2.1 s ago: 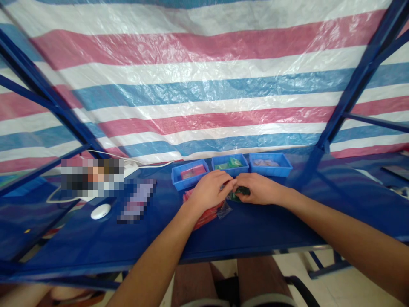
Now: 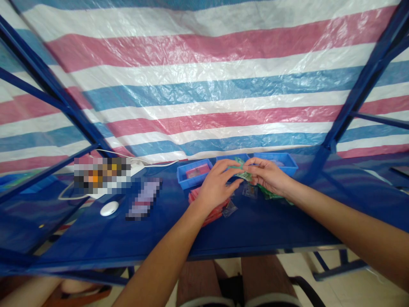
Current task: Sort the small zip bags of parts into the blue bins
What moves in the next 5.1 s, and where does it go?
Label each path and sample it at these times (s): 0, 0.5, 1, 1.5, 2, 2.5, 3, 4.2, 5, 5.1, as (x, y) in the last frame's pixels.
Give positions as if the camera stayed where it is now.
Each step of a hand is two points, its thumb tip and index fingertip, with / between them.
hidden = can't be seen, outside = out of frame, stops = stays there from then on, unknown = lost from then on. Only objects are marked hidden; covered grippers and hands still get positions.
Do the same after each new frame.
green zip bag: (243, 174) (238, 170) (240, 174) (239, 166) (241, 164) (237, 165) (234, 166) (236, 167) (235, 166) (233, 167)
left hand: (243, 182)/(246, 172) (239, 174)/(239, 170) (246, 185)/(245, 164) (236, 173)/(235, 168) (240, 174)/(234, 160) (243, 178)/(239, 165) (235, 170)/(233, 167) (237, 173)/(236, 167) stops
right hand: (246, 169)/(246, 167) (245, 172)/(245, 174) (245, 173)/(243, 165) (252, 156)/(244, 162) (245, 170)/(245, 168) (247, 167)/(241, 167) (245, 169)/(244, 162) (244, 170)/(243, 164) (248, 164)/(240, 164) (248, 165)/(240, 166)

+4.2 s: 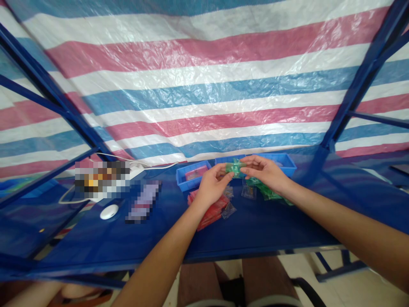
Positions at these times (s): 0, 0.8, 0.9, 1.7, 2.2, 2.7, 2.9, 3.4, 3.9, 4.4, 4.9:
green zip bag: (235, 169) (233, 168) (231, 168) (243, 162) (234, 166) (238, 167) (242, 162) (232, 167) (238, 165) (252, 145) (236, 163)
left hand: (236, 175)/(234, 168) (239, 177)/(235, 167) (237, 176)/(233, 168) (236, 173)/(234, 166) (236, 175)/(237, 170) (237, 175)/(236, 171) (235, 173)/(233, 169) (234, 174)/(235, 170) (235, 175)/(232, 164) (241, 185)/(243, 184) (240, 192)/(239, 188)
right hand: (243, 171)/(241, 165) (246, 166)/(238, 165) (245, 167)/(238, 167) (247, 163)/(252, 162) (245, 167)/(241, 169) (243, 173)/(242, 169) (247, 164)/(250, 163) (245, 167)/(240, 168) (249, 162)/(243, 163) (251, 160)/(251, 145) (242, 181)/(233, 169)

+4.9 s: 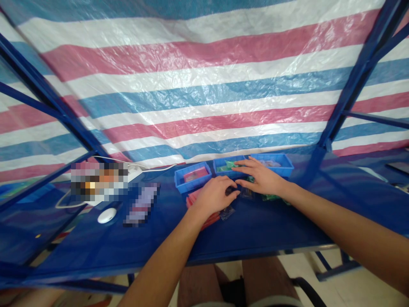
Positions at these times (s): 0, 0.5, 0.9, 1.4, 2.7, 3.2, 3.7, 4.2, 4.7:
clear zip bag of parts: (227, 212) (227, 212) (227, 212) (227, 212) (227, 212) (227, 212) (235, 203) (239, 200) (236, 192)
left hand: (239, 193)/(238, 189) (235, 192)/(236, 188) (230, 187)/(235, 185) (224, 181)/(231, 178) (226, 182)/(230, 180) (226, 181)/(230, 180) (226, 182)/(231, 180) (226, 182)/(231, 179) (232, 179)/(235, 178)
right hand: (240, 182)/(231, 171) (239, 180)/(231, 169) (240, 181)/(235, 174) (236, 210)/(226, 201) (235, 208)/(233, 211) (233, 223)/(226, 212) (239, 215)/(246, 207) (238, 209)/(237, 201) (237, 196)/(236, 190)

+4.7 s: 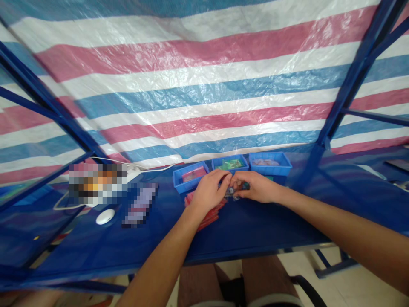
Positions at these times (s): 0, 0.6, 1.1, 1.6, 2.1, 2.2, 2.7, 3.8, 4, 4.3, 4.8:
clear zip bag of parts: (234, 192) (236, 179) (233, 175) stops
left hand: (230, 179)/(233, 178) (232, 178)/(235, 174) (232, 179)/(232, 172) (232, 178)/(228, 169) (230, 175)/(226, 168) (230, 175)/(225, 168) (231, 178)/(228, 167) (227, 174)/(229, 174) stops
right hand: (235, 196)/(234, 190) (236, 180)/(236, 168) (235, 181)/(236, 173) (236, 179)/(236, 172) (235, 179)/(234, 172) (236, 178)/(234, 171) (236, 179)/(235, 171) (238, 170)/(233, 165) (236, 174)/(235, 166) (237, 176)/(235, 171) (238, 175)/(233, 175)

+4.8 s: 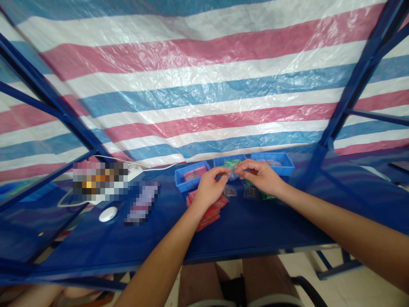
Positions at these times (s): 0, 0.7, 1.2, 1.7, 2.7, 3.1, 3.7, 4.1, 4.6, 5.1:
clear zip bag of parts: (233, 174) (236, 176) (261, 159) (262, 160) (267, 163) stops
clear zip bag of parts: (231, 192) (231, 192) (229, 189) (231, 179) (234, 174) (232, 171) (234, 171) (235, 173) (239, 172) (241, 175)
left hand: (229, 176)/(233, 173) (233, 175)/(235, 174) (239, 197)/(236, 184) (232, 186)/(239, 177) (234, 177)/(230, 170) (235, 178)/(231, 169) (235, 178)/(231, 169) (236, 178)/(237, 179) (238, 179)/(238, 179) (236, 180)/(236, 182)
right hand: (240, 174)/(235, 174) (241, 175)/(234, 173) (263, 155)/(258, 155) (259, 156)/(258, 156) (239, 177)/(238, 171) (239, 178)/(239, 172) (238, 179)/(239, 173) (239, 179)/(238, 171) (242, 181)/(239, 173) (237, 184)/(234, 176)

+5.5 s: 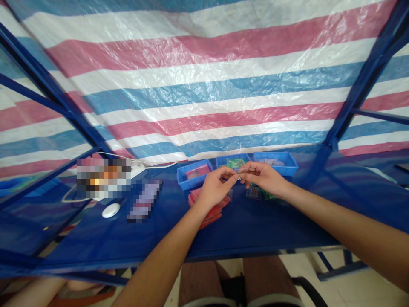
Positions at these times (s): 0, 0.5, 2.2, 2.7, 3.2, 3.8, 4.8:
clear zip bag of parts: (254, 193) (254, 193) (254, 193) (236, 195) hidden hidden hidden
pile of green zip bags: (269, 195) (269, 195) (269, 195) (247, 191) (241, 192) stops
green zip bag: (293, 196) (293, 196) (293, 196) (257, 196) (247, 185) (235, 172) (232, 170)
left hand: (238, 177)/(237, 177) (238, 177)/(238, 177) (232, 182)/(234, 183) (231, 182)/(234, 183) (232, 177)/(235, 177) (238, 180)/(238, 173) (236, 175)/(234, 168)

